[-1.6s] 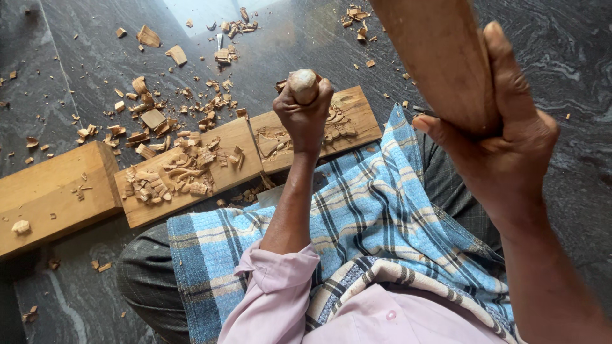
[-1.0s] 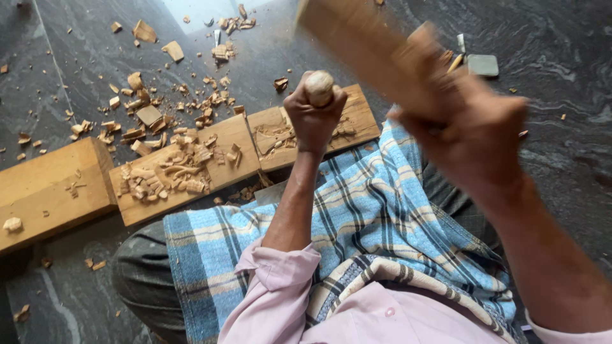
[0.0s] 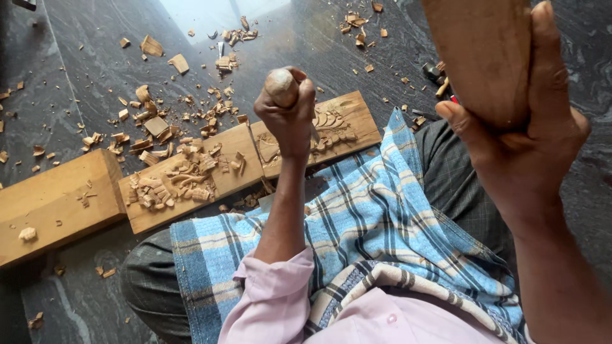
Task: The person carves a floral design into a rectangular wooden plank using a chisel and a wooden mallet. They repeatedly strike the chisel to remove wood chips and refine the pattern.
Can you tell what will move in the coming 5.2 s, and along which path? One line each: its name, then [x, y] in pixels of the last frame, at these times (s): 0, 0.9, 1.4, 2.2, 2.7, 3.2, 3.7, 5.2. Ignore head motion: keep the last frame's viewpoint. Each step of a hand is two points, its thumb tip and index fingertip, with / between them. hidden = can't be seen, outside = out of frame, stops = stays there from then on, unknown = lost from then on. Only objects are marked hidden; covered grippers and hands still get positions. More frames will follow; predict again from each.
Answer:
wooden mallet: [480, 53] [443, 61] [432, 60] [367, 72] [414, 73] [427, 66] [396, 93] [438, 111]
chisel with light wooden handle: [285, 94] [311, 97] [318, 97] [328, 102] [269, 92] [303, 93] [287, 93] [297, 88]
left hand: [309, 80]/[307, 75] [335, 86]/[332, 89] [340, 87]/[337, 91] [348, 95]/[341, 91] [291, 75]/[289, 69] [328, 81]/[324, 84] [303, 77]/[300, 66] [322, 69]/[318, 73]
right hand: [453, 115]/[537, 50] [424, 122]/[499, 61] [413, 121]/[481, 61] [383, 125]/[406, 67] [412, 130]/[462, 73] [415, 125]/[476, 67] [393, 151]/[428, 89] [424, 154]/[467, 108]

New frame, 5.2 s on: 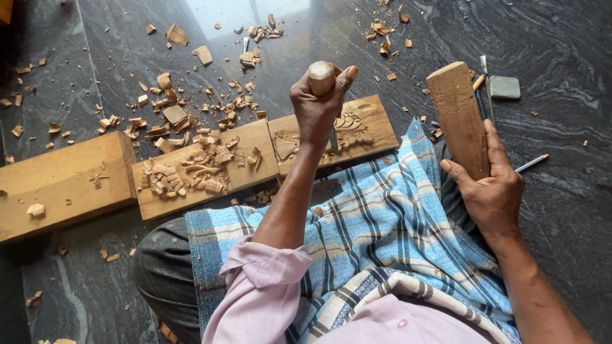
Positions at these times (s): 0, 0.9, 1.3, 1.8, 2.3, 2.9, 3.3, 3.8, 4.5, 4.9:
wooden mallet: [461, 122] [462, 84] [466, 79] [462, 63] [457, 67] [460, 67] [410, 58] [395, 83] [454, 117] [461, 115]
chisel with light wooden handle: [323, 88] [352, 98] [345, 94] [322, 86] [329, 84] [339, 88] [344, 95] [335, 93] [279, 72] [307, 64]
left hand: [351, 71]/[346, 76] [372, 99]/[370, 93] [364, 95]/[364, 91] [341, 80]/[340, 72] [348, 84]/[348, 76] [357, 90]/[356, 83] [362, 94]/[359, 89] [354, 89]/[351, 83] [301, 53]/[293, 47] [338, 57]/[317, 35]
right hand: [443, 163]/[490, 121] [440, 149]/[503, 95] [436, 146]/[507, 89] [427, 125]/[519, 57] [428, 130]/[506, 74] [430, 129]/[507, 73] [402, 119]/[430, 56] [409, 135]/[434, 75] [438, 158]/[474, 119] [443, 157]/[471, 123]

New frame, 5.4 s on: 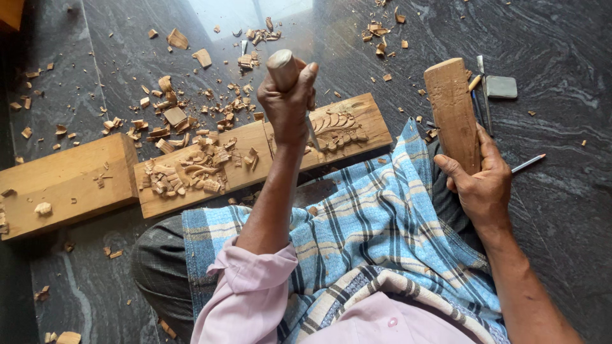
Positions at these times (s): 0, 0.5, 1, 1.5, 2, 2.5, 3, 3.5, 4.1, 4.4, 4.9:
wooden mallet: [453, 117] [452, 117] [451, 118] [451, 118] [462, 99] [375, 47] [392, 95] [458, 114] [456, 111] [491, 101] [586, 165]
chisel with light wooden handle: [289, 84] [292, 92] [276, 126] [283, 127] [307, 135] [312, 128] [309, 129] [243, 123] [211, 176] [234, 156] [232, 167]
left hand: [312, 69]/[305, 65] [315, 76]/[310, 75] [291, 112]/[289, 107] [299, 114]/[298, 106] [328, 121]/[324, 111] [330, 123]/[325, 119] [332, 118]/[327, 108] [287, 95]/[286, 99] [248, 144]/[241, 140] [256, 137]/[247, 124] [278, 246]/[265, 212]
right hand: [438, 158]/[466, 124] [437, 158]/[465, 123] [436, 159]/[462, 123] [436, 159]/[463, 123] [441, 152]/[481, 116] [362, 126]/[379, 63] [389, 151]/[425, 93] [435, 157]/[465, 122] [430, 153]/[463, 115] [463, 143]/[480, 124] [547, 181]/[561, 185]

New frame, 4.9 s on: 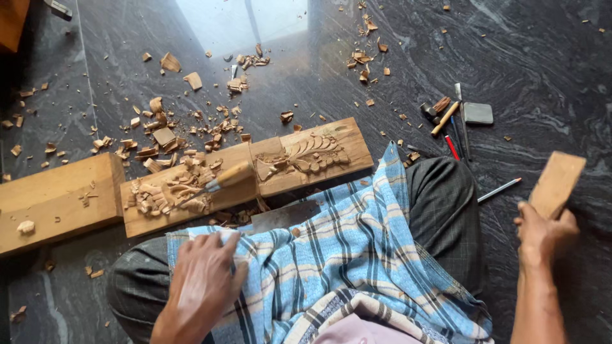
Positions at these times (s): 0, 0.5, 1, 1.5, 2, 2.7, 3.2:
wooden mallet: [555, 188] [543, 201] [537, 203] stops
chisel with dark handle: hidden hidden hidden hidden [407, 143] [419, 118] [331, 214]
left hand: [250, 260]/[240, 226] [243, 259]/[222, 246] [242, 261]/[223, 247] [241, 260]/[223, 246] [249, 259]/[229, 244] [270, 270]/[257, 249] [304, 221]/[306, 186]
right hand: [521, 202]/[534, 207] [504, 176]/[516, 170] [458, 151]/[462, 151] [476, 174]/[490, 175] [444, 158]/[449, 150] [419, 128]/[424, 123] [322, 219]/[322, 202]

